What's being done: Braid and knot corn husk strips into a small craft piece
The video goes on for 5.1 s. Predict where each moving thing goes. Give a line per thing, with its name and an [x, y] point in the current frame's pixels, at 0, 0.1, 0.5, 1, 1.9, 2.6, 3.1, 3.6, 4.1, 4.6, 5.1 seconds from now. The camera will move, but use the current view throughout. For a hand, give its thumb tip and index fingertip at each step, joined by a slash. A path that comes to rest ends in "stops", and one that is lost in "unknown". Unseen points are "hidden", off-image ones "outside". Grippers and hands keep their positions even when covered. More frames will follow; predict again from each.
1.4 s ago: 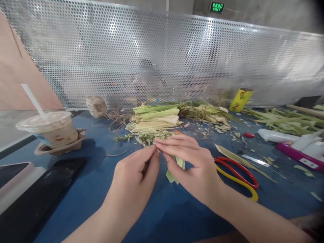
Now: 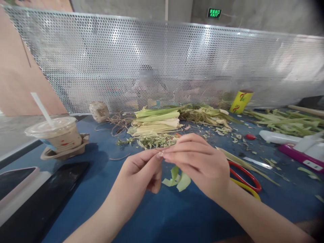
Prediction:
knotted green corn husk strips: [176, 175] [178, 173] [181, 179] [171, 182] [179, 176] [176, 182] [175, 184] [181, 177] [182, 179] [184, 180] [172, 174]
left hand: [164, 153]/[164, 170] [164, 155]/[165, 172] [162, 165]/[169, 160] [158, 163]/[164, 155] [165, 157]/[161, 176] [158, 157]/[154, 179] [160, 161]/[163, 143] [164, 155]/[166, 153] [170, 159]/[155, 181] [169, 161]/[170, 170] [162, 161]/[166, 165]
right hand: [171, 157]/[163, 160] [171, 153]/[167, 151] [172, 152]/[165, 152] [168, 162]/[157, 149] [174, 151]/[162, 153] [172, 155]/[160, 152] [173, 155]/[168, 161] [172, 151]/[168, 153] [179, 159]/[170, 163] [178, 161]/[170, 162] [168, 156]/[166, 155]

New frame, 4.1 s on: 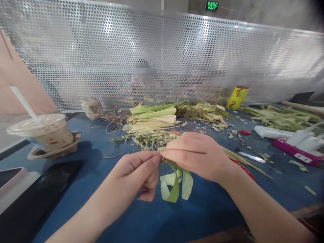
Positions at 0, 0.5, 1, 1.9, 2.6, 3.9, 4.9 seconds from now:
knotted green corn husk strips: [176, 177] [178, 177] [166, 172] [165, 172] [165, 167] [165, 177] [167, 183]
left hand: [164, 157]/[148, 180] [163, 159]/[164, 167] [155, 159]/[160, 163] [157, 152]/[152, 177] [156, 162]/[162, 160] [158, 164]/[171, 156] [158, 157]/[162, 160]
right hand: [173, 157]/[164, 161] [172, 158]/[164, 160] [162, 153]/[159, 152] [167, 156]/[162, 155] [169, 155]/[166, 161] [171, 161]/[173, 170] [174, 176]/[168, 178]

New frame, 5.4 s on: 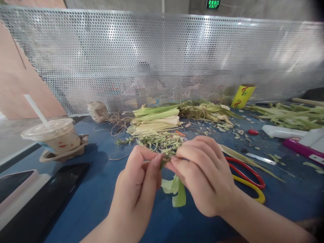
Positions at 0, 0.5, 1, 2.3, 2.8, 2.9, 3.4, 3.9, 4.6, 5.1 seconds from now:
knotted green corn husk strips: [176, 185] [167, 184] [166, 179] hidden hidden hidden [157, 155] [164, 157] [174, 160] [175, 162]
left hand: [157, 161]/[158, 171] [157, 153]/[153, 168] [153, 156]/[152, 162] [160, 154]/[159, 168] [155, 151]/[161, 156] [155, 150]/[160, 158] [157, 146]/[161, 153] [159, 148]/[157, 156] [149, 153]/[155, 162] [154, 156]/[154, 160]
right hand: [175, 166]/[177, 175] [174, 173]/[169, 180] [170, 153]/[172, 163] [168, 160]/[166, 166] unknown

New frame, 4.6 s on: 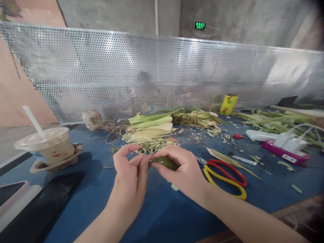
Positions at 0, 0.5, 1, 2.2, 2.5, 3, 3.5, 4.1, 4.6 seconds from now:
knotted green corn husk strips: [166, 163] [167, 164] [165, 160] [159, 161] [158, 162] [158, 162] [162, 161] [164, 190] [168, 201]
left hand: [144, 158]/[149, 166] [148, 159]/[148, 164] [143, 153]/[150, 152] [156, 157]/[154, 167] [154, 156]/[154, 164] [152, 158]/[153, 165] [150, 162]/[154, 165] [156, 176]/[166, 171] [167, 186]/[176, 185]
right hand: [156, 166]/[154, 162] [157, 169]/[158, 164] [158, 167]/[157, 154] [158, 173]/[158, 179] [156, 174]/[162, 180] [157, 174]/[164, 181] [155, 173]/[162, 173] [163, 181]/[169, 175] [171, 199]/[174, 187]

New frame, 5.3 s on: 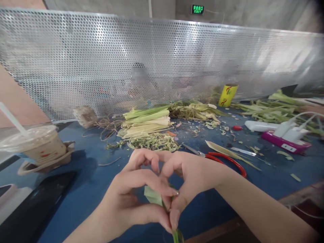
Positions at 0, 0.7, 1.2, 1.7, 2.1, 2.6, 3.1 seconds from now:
knotted green corn husk strips: [165, 202] [144, 187] [150, 188] [159, 187] [157, 186] [167, 204] [175, 211]
left hand: [171, 219]/[169, 200] [143, 169]/[143, 170] [146, 168]/[131, 142] [142, 182]/[122, 168] [145, 180]/[128, 168] [168, 226]/[153, 168] [166, 221]/[154, 181]
right hand: [168, 233]/[174, 211] [150, 196]/[150, 170] [148, 185]/[156, 172] [151, 178]/[154, 171] [156, 170]/[158, 170] [170, 226]/[165, 214] [165, 215]/[165, 203]

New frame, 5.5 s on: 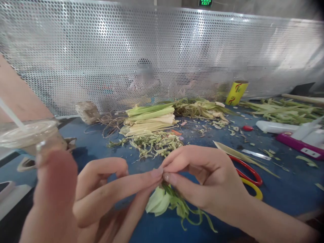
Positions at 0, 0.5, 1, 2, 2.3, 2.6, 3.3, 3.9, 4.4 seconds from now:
knotted green corn husk strips: [168, 197] [164, 190] [164, 185] [167, 193] [168, 195] [162, 189] [156, 191] [158, 191] [156, 187]
right hand: [164, 180]/[169, 186] [165, 172]/[165, 175] [162, 167]/[162, 169] [170, 165]/[162, 170] [165, 164]/[162, 170] [167, 163]/[165, 169] [173, 175]/[158, 169] [168, 171]/[159, 175] [168, 163]/[165, 168]

